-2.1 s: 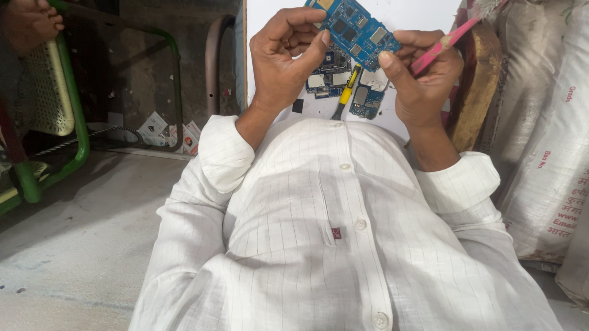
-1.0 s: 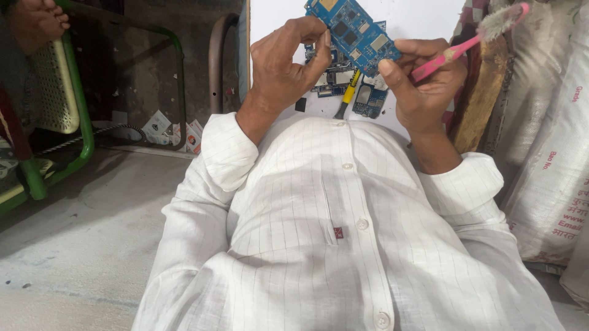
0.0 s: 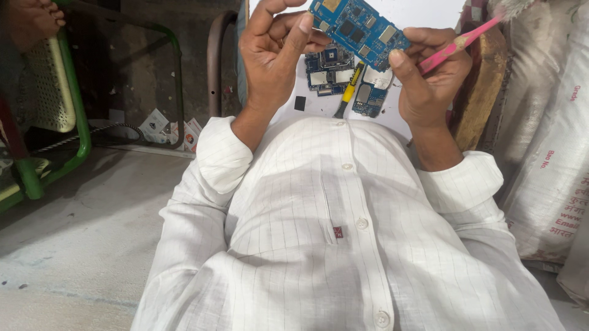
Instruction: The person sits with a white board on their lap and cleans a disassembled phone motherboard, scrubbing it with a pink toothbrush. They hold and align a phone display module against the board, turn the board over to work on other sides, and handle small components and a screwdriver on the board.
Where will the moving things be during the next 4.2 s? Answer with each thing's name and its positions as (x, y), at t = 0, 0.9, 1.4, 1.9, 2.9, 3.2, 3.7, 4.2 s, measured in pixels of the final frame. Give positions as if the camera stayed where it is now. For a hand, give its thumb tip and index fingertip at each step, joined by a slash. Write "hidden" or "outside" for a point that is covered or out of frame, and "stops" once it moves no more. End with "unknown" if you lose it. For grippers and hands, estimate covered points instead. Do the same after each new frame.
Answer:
blue phone motherboard: (357, 28) (348, 36) (345, 41) (346, 41) (351, 46) stops
pink toothbrush: (467, 39) (446, 40) (441, 39) (438, 37) (432, 49) (432, 54) (431, 65) (431, 57)
left hand: (304, 24)/(304, 7) (299, 16)/(305, 6) (296, 16)/(303, 12) (295, 18)/(303, 16) (310, 21)/(317, 16) (315, 34)/(315, 14) (326, 41)/(316, 13) (326, 40)/(320, 15)
right hand: (395, 55)/(412, 36) (385, 67)/(394, 55) (389, 68)/(390, 61) (390, 69)/(391, 63) (376, 78)/(387, 77) (374, 81)/(389, 79) stops

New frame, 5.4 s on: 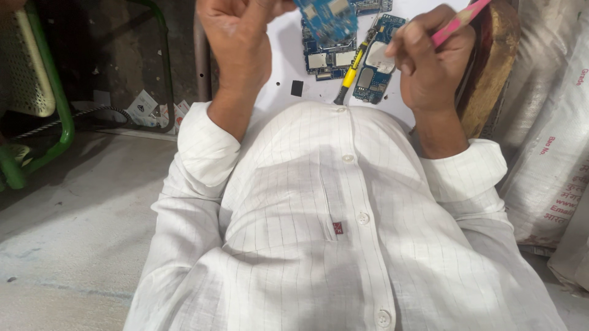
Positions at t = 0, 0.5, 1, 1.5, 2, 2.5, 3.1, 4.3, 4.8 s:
blue phone motherboard: (322, 3) (287, 19) (286, 18) (339, 14) (335, 5) outside (350, 1) (352, 7) (362, 19)
pink toothbrush: (466, 16) (468, 22) (445, 18) (423, 14) (359, 18) (364, 11) (397, 9) outside (409, 12)
left hand: outside/(270, 9) outside/(228, 13) outside/(239, 5) (316, 10)/outside outside outside outside (332, 16)/outside (343, 34)/outside
right hand: (415, 29)/(409, 36) (435, 12)/(438, 24) (452, 8)/(466, 21) (392, 39)/(398, 5) (370, 30)/(369, 8) (371, 25)/(372, 2) (369, 33)/(365, 18) (366, 54)/(368, 4) (363, 53)/(373, 3)

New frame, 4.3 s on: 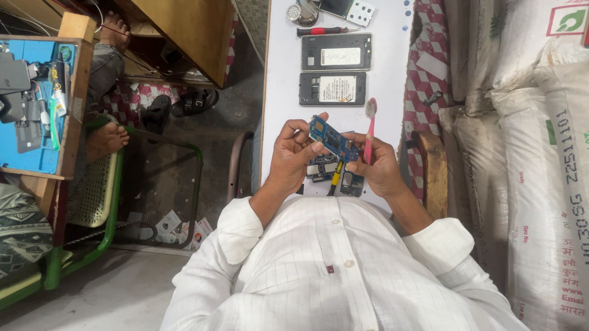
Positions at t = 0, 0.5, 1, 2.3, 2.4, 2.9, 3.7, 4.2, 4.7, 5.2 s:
blue phone motherboard: (333, 140) (341, 146) (335, 143) (333, 142) (334, 142) (338, 154) (336, 147) (330, 149) (340, 142) (341, 150)
pink toothbrush: (370, 134) (371, 141) (372, 142) (377, 149) (375, 147) (376, 142) (370, 144) (360, 151) (365, 144) (371, 141)
left hand: (320, 144)/(311, 129) (329, 154)/(321, 116) (320, 149)/(316, 117) (314, 138)/(312, 118) (315, 138)/(311, 118) (328, 152)/(328, 130) (318, 138)/(321, 129) (315, 136)/(318, 126) (328, 148)/(325, 122) (332, 154)/(331, 130)
right hand: (347, 166)/(344, 138) (345, 166)/(347, 138) (345, 167)/(348, 136) (344, 162)/(355, 133) (344, 161)/(355, 133) (351, 154)/(354, 148) (349, 156)/(350, 157) (343, 167)/(347, 168) (347, 160)/(350, 163) (351, 154)/(353, 158)

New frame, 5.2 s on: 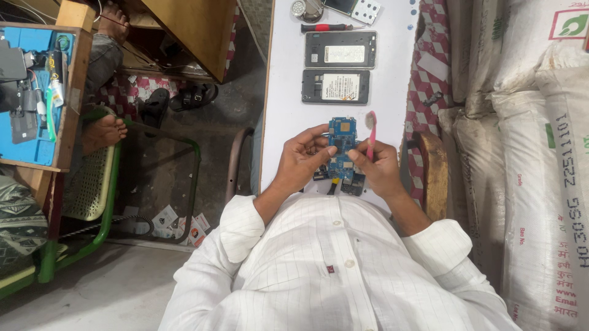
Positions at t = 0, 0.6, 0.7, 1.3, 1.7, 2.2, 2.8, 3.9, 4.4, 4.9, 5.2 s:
blue phone motherboard: (341, 148) (345, 150) (345, 151) (341, 147) (344, 146) (344, 149) (348, 169) (351, 175) (345, 149) stops
pink toothbrush: (372, 140) (380, 135) (380, 134) (372, 131) (374, 128) (385, 130) (378, 133) (386, 130) (382, 134) (383, 130) (382, 129)
left hand: (333, 152)/(332, 128) (337, 154)/(339, 138) (338, 155)/(340, 138) (336, 153)/(338, 138) (337, 154)/(339, 139) (337, 156)/(337, 141) (342, 166)/(349, 157) (344, 174)/(352, 162) (339, 153)/(341, 136) stops
right hand: (351, 153)/(353, 157) (356, 148)/(358, 150) (356, 148)/(358, 150) (357, 148)/(350, 145) (360, 148)/(354, 143) (362, 149)/(359, 146) (366, 159)/(355, 152) (374, 156)/(358, 149) (352, 153)/(350, 146) stops

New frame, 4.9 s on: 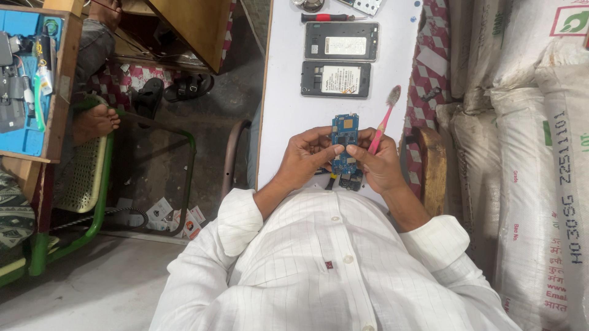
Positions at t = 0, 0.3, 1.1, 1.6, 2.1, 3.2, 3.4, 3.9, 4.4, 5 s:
blue phone motherboard: (345, 144) (345, 145) (348, 147) (347, 147) (346, 143) (342, 122) (349, 123) (345, 127) (342, 129) (344, 134)
pink toothbrush: (383, 124) (381, 124) (385, 121) (388, 122) (385, 124) (410, 122) (412, 127) (414, 127) (405, 134) (403, 139)
left hand: (339, 149)/(341, 130) (340, 149)/(343, 131) (342, 151)/(345, 132) (342, 150)/(345, 132) (339, 149)/(340, 129) (313, 125)/(312, 125) (319, 129)/(318, 128) (313, 128)/(312, 129) (309, 128)/(309, 129) (312, 131)/(317, 131)
right hand: (352, 147)/(352, 140) (352, 147)/(351, 141) (355, 149)/(361, 140) (354, 148)/(360, 138) (353, 150)/(355, 139) (373, 139)/(376, 126) (378, 137)/(380, 123) (386, 130)/(383, 134) (387, 130)/(379, 139) (383, 134)/(381, 137)

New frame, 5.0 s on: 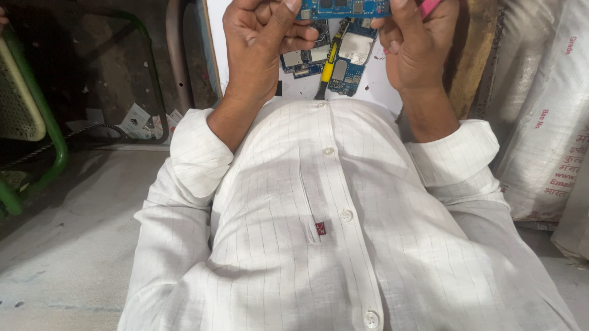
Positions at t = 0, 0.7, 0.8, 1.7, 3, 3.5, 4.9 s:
blue phone motherboard: (341, 4) (348, 8) (347, 8) (342, 5) (315, 26) (322, 45) (342, 55)
pink toothbrush: (432, 5) (434, 6) (433, 6) (433, 4) (357, 101) (402, 27) (402, 30)
left hand: (290, 4)/(298, 1) outside/(297, 3) (277, 0)/(298, 3) outside (286, 8)/(300, 6) (314, 19)/(307, 25) (301, 20)/(314, 20)
right hand: outside/(397, 3) outside/(399, 11) outside/(399, 10) (389, 8)/(385, 21) (319, 74)/(336, 55) (344, 41)/(348, 31) (364, 30)/(374, 41)

